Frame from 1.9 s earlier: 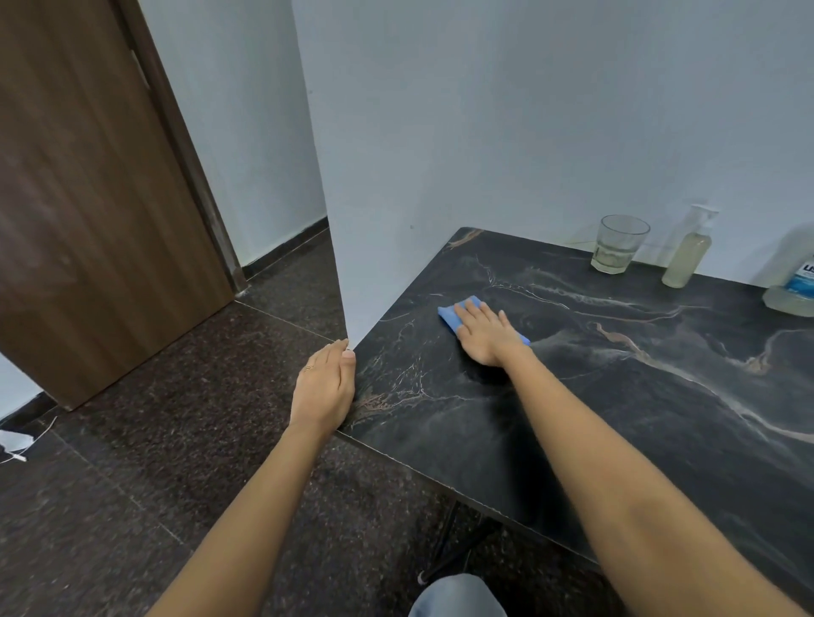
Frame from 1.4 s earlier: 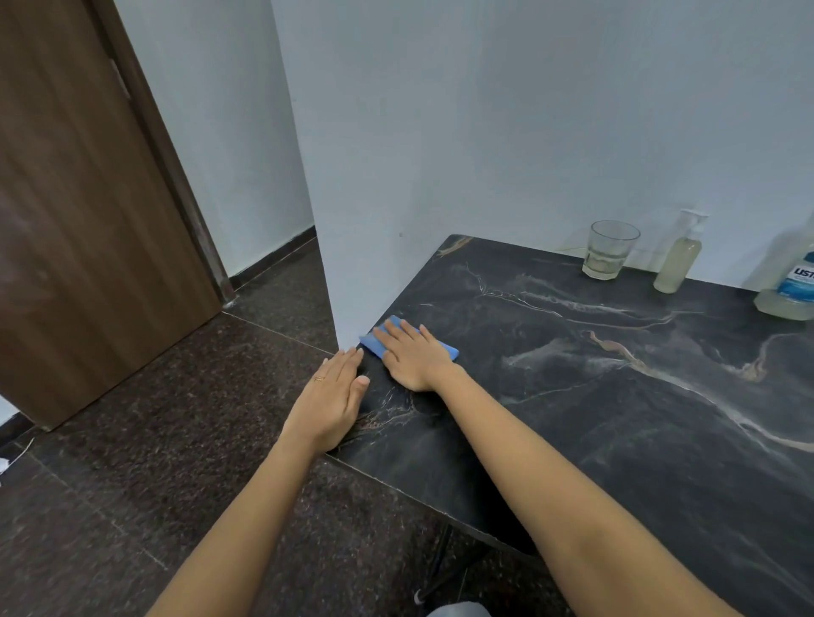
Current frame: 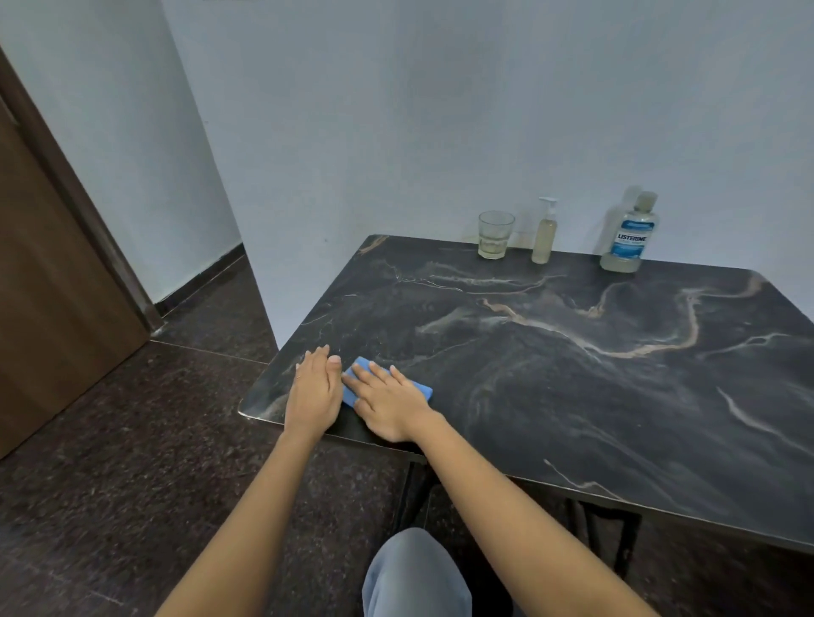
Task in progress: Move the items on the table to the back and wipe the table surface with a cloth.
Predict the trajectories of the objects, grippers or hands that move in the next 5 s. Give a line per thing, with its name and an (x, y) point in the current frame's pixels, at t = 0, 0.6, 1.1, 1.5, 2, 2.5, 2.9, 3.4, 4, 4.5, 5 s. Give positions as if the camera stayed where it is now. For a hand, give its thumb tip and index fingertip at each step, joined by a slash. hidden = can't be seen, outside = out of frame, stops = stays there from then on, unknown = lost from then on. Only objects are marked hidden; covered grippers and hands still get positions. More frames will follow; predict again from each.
blue cleaning cloth: (379, 385) (607, 406) (507, 469) (808, 488) (607, 406) outside (808, 414) outside outside (756, 475) (798, 366)
left hand: (332, 358)/(325, 349) (380, 370)/(372, 355) (433, 388)/(423, 371) (544, 409)/(533, 387) (542, 406)/(531, 385) (603, 413)/(585, 391) (624, 410)/(604, 385) (618, 408)/(595, 385) (620, 409)/(597, 387) (566, 369)/(547, 357) (540, 354)/(526, 344)
right hand: (361, 397)/(351, 370) (583, 405)/(581, 376) (515, 490)/(487, 440) (800, 486)/(785, 444) (598, 413)/(589, 380) outside (779, 410)/(780, 384) outside/(790, 462) (796, 410)/(800, 384) (773, 477)/(752, 434) (784, 363)/(789, 346)

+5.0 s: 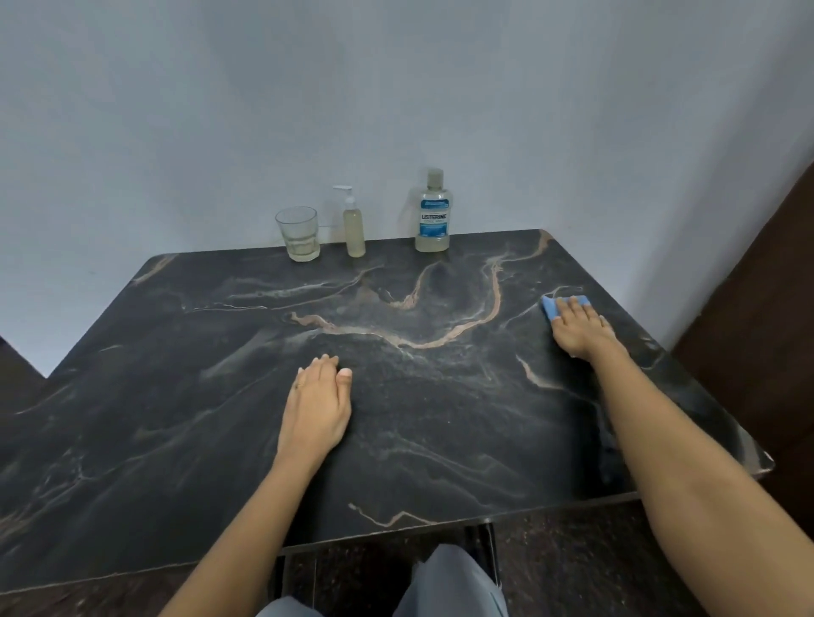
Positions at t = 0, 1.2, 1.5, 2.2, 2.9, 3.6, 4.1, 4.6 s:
blue cleaning cloth: (571, 314) (255, 515) (195, 492) (347, 296) (509, 395) (221, 349) (341, 280) (528, 298)
left hand: (341, 370)/(332, 358) (137, 448)/(161, 473) (114, 423)/(130, 455) (219, 369)/(216, 360) (265, 368)/(263, 365) (166, 356)/(181, 372) (236, 343)/(229, 339) (297, 352)/(288, 344)
right hand: (560, 315)/(564, 298) (243, 541)/(207, 509) (185, 497)/(151, 478) (337, 299)/(333, 283) (477, 400)/(476, 367) (205, 357)/(193, 338) (340, 282)/(339, 267) (522, 301)/(523, 285)

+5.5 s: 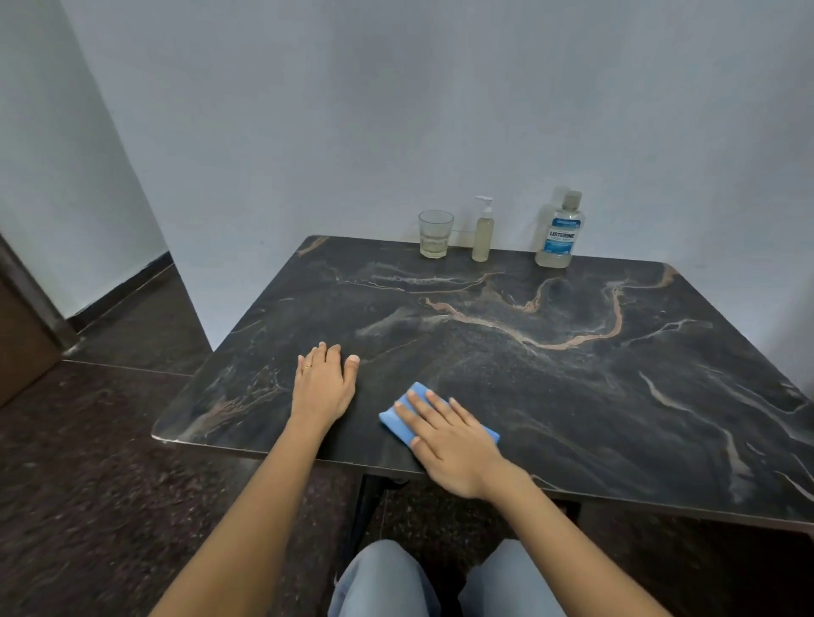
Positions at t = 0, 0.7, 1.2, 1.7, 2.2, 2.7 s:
blue cleaning cloth: (430, 421) (352, 297) (334, 313) (338, 435) (363, 405) (360, 234)
left hand: (347, 355)/(333, 348) (300, 330)/(306, 345) (291, 325)/(283, 319) (286, 330)/(299, 335) (305, 312)/(309, 325) (334, 296)/(329, 300)
right hand: (410, 426)/(396, 391) (342, 300)/(339, 285) (329, 326)/(313, 311) (332, 484)/(299, 428) (377, 392)/(362, 392) (376, 236)/(368, 236)

